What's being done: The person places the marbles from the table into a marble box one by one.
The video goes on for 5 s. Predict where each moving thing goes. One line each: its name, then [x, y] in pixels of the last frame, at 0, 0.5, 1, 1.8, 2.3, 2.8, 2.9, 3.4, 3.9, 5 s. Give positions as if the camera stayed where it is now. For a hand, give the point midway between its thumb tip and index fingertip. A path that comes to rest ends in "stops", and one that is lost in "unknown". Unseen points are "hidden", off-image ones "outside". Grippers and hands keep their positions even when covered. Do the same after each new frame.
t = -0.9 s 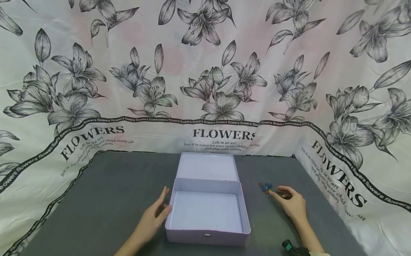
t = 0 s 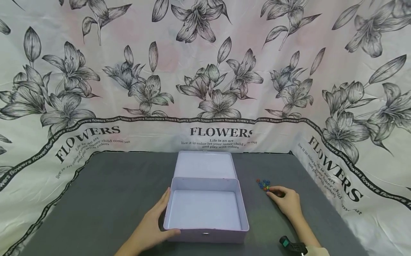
blue marble: hidden [267, 188] [256, 183] [223, 177] [206, 177] [197, 185] [196, 188] [197, 202] [197, 204] [190, 224]
right hand: [270, 190] [271, 188] [262, 184] [233, 174] [214, 174] [204, 183] [203, 186] [205, 200] [205, 203] [226, 179]

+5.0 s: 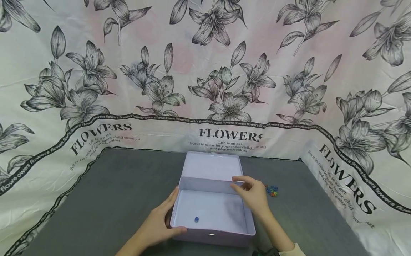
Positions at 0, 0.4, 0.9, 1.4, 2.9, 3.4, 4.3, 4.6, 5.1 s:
yellow-green marble: [275, 193] hidden hidden hidden [276, 190] [270, 182] [250, 174] [239, 173] [224, 172]
right hand: [235, 182] [253, 182] [273, 185] [276, 191] [278, 189] [273, 183] [253, 174] [242, 173] [228, 172]

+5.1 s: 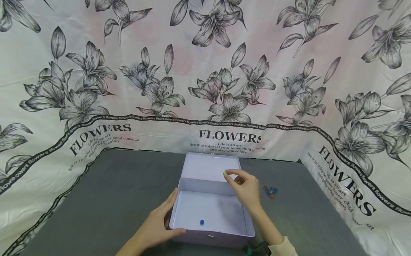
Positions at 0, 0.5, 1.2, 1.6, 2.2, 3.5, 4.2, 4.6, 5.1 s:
yellow-green marble: [225, 173] [215, 179] [209, 199] [209, 202] [202, 227] stops
right hand: [228, 173] [218, 179] [213, 198] [214, 199] [217, 187] [275, 182] [274, 191] stops

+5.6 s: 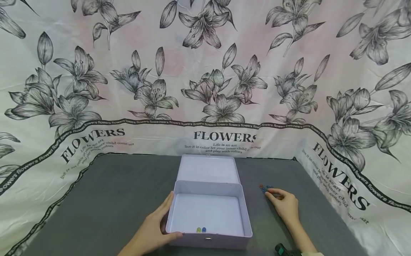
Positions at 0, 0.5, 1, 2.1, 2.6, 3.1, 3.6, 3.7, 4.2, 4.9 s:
red marble: [267, 191] [260, 185] [246, 175] [215, 175] [209, 183] [207, 199] [205, 206] [204, 207] [200, 231] [200, 231]
right hand: [269, 191] [264, 186] [250, 176] [220, 175] [215, 183] [213, 199] [213, 201] [213, 198] [217, 184] [244, 178]

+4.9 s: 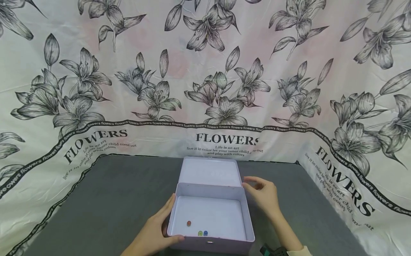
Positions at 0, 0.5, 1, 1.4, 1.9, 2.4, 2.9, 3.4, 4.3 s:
blue marble: [267, 196] [267, 196] [267, 195] [267, 195] [266, 196] [267, 194] [264, 184] [255, 178] [225, 176]
right hand: [246, 181] [270, 183] [271, 192] [270, 194] [269, 196] [269, 193] [267, 184] [258, 178] [228, 175]

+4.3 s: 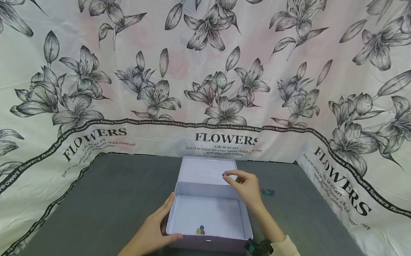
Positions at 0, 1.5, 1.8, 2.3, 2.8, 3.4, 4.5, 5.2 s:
blue marble: [224, 175] [201, 198] [201, 202] [201, 203] [196, 214] stops
right hand: [227, 175] [207, 200] [209, 204] [209, 204] [210, 193] [216, 183] [259, 180] [275, 189]

